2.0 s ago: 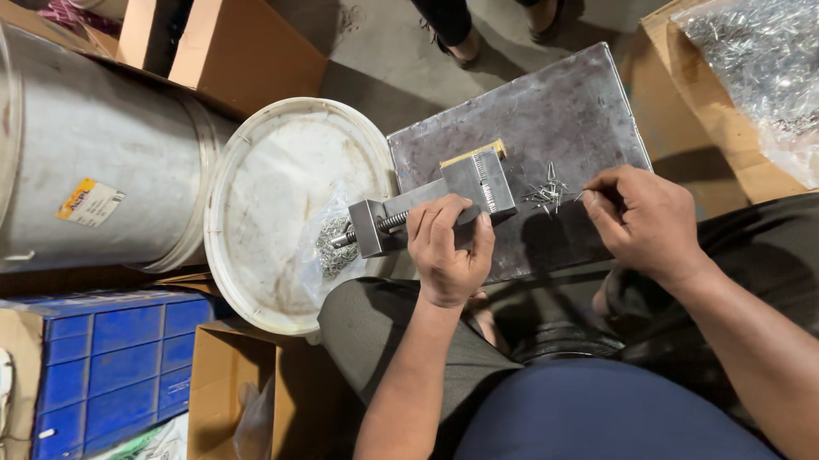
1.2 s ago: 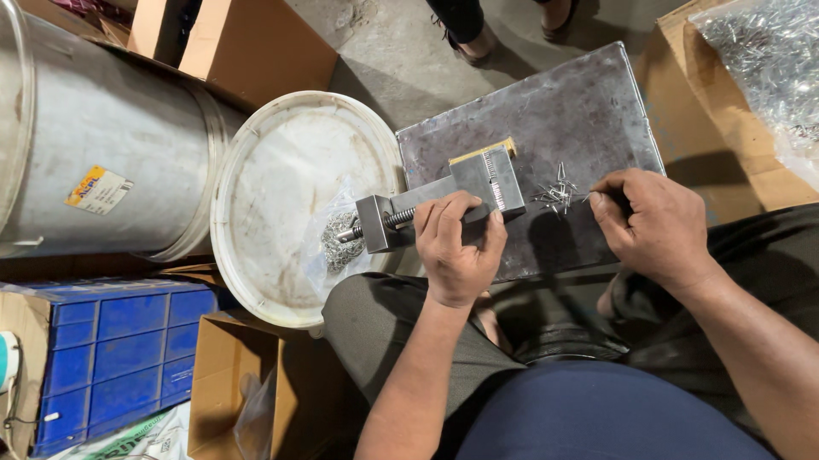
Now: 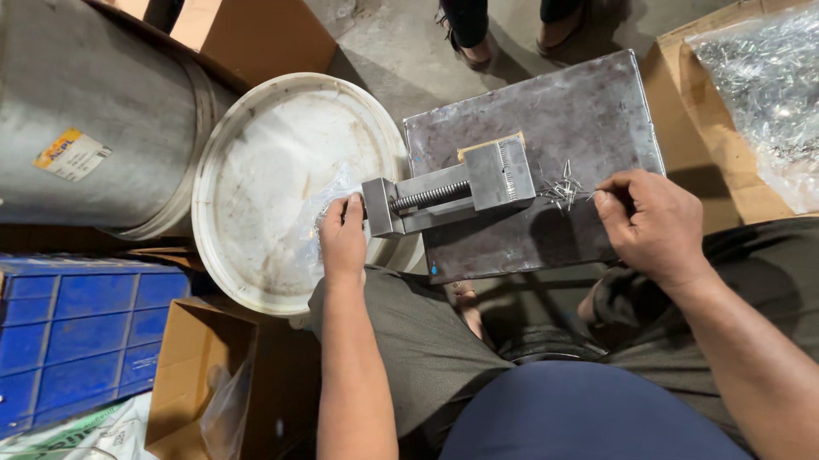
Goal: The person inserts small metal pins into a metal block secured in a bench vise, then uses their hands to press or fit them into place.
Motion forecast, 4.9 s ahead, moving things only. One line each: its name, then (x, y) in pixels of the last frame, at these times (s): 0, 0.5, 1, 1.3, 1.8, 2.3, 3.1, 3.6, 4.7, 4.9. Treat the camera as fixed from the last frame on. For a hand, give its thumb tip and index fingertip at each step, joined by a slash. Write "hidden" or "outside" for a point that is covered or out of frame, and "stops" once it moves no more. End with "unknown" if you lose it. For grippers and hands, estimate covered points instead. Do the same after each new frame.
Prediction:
small metal pin: (590, 195) (591, 196) (591, 196) (591, 194) (591, 195) (591, 195) (592, 194) (578, 209) (548, 193) (596, 164)
left hand: (355, 198)/(365, 200) (357, 194)/(363, 211) (361, 195)/(360, 209) (363, 196)/(354, 209) (364, 199)/(348, 209) (351, 201)/(339, 209) (339, 197)/(344, 199) stops
right hand: (598, 193)/(606, 187) (599, 192)/(607, 188) (598, 191)/(606, 187) (599, 192)/(608, 187) (599, 192)/(607, 188) (598, 193)/(606, 187) (597, 193)/(605, 188) (589, 203)/(590, 199) (563, 186)/(566, 180) (604, 160)/(610, 159)

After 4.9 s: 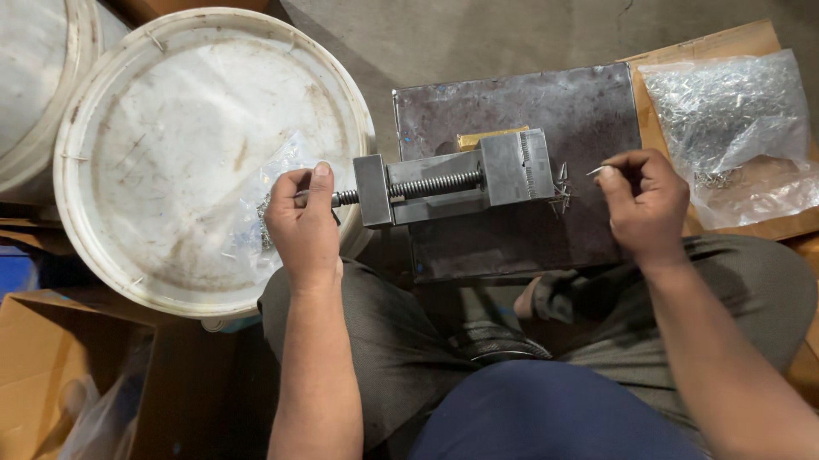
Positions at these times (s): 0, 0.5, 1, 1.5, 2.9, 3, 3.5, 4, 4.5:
steel bench vise: (452, 183) (446, 183) (442, 181) (458, 174) (448, 181) (450, 180) (453, 182) (454, 180) (422, 183)
small brass bar: (491, 135) (491, 135) (491, 135) (491, 135) (491, 135) (491, 135) (491, 135) (474, 134) (536, 132)
left hand: (321, 168)/(323, 178) (320, 169)/(328, 189) (322, 170)/(315, 159) (317, 194)/(310, 186) (346, 174)/(352, 178) (344, 168)/(347, 168) (340, 158)/(338, 157) (335, 151)/(301, 138) (560, 201)/(504, 118)
right hand: (605, 168)/(609, 167) (592, 173)/(597, 169) (615, 169)/(617, 160) (598, 168)/(599, 162) (477, 198)/(466, 138) (479, 193)/(465, 135) (479, 188)/(463, 130) (463, 119)/(474, 144) (472, 132)/(477, 139)

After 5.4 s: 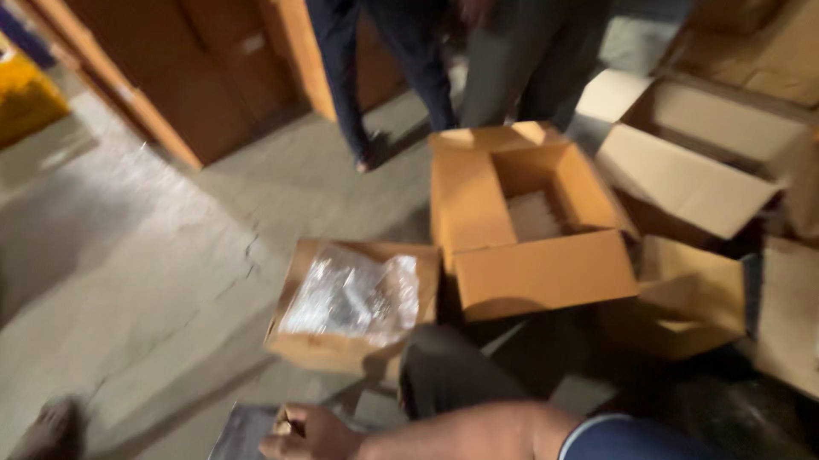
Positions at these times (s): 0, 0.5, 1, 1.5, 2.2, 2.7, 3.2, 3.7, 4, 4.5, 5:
small brass bar: (284, 425) (295, 427) (307, 428) (323, 456) hidden hidden hidden hidden hidden hidden hidden
right hand: (252, 444)/(264, 441) (263, 429)/(264, 435) (247, 440)/(279, 451) (282, 399)/(297, 425) outside outside outside outside outside outside outside

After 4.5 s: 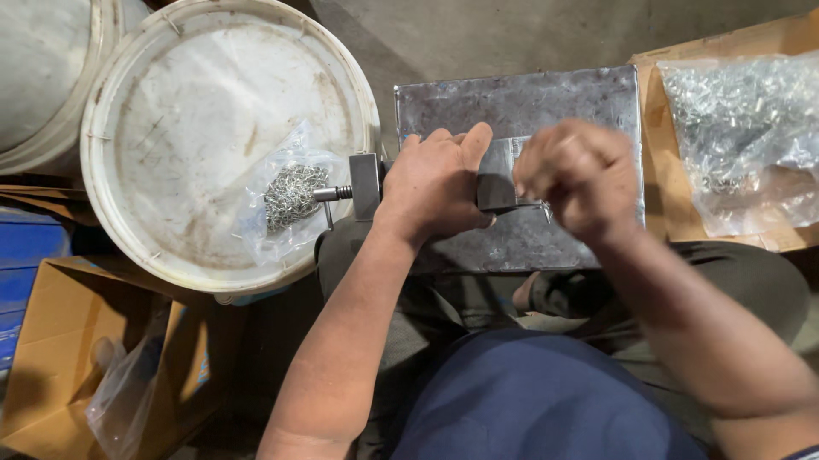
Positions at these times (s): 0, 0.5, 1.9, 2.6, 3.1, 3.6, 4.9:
steel bench vise: (445, 183) (446, 184) (441, 184) (437, 186) (437, 182) (433, 183) (420, 187)
small brass bar: hidden hidden (539, 117) (566, 128) (570, 121) (519, 127) hidden
left hand: (487, 216)/(476, 151) (488, 220)/(478, 155) (493, 216)/(484, 152) (502, 219)/(488, 152) (497, 221)/(483, 142) (496, 222)/(481, 141) (536, 173)/(536, 101)
right hand: (563, 150)/(553, 188) (554, 144)/(551, 180) (544, 116)/(541, 156) (575, 126)/(561, 165) (587, 13)/(566, 60) (489, 97)/(479, 60) (551, 156)/(542, 126)

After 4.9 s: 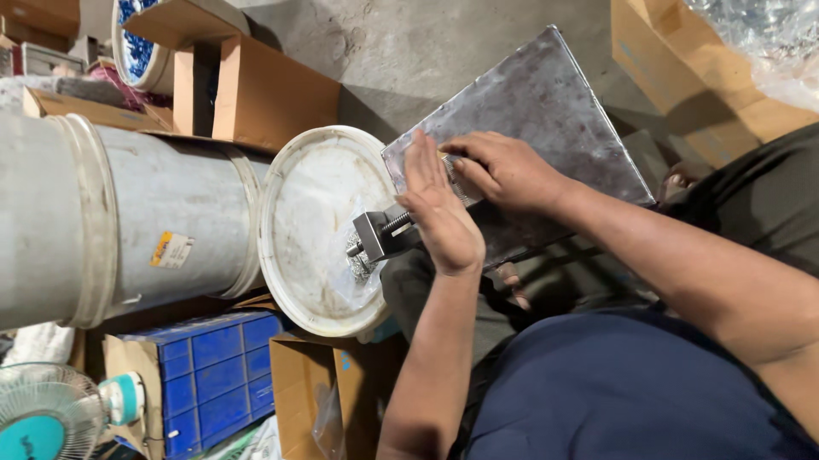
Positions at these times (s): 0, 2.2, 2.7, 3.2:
steel bench vise: (403, 222) (434, 184) stops
right hand: (456, 164)/(443, 143) (410, 183)/(414, 137) unknown

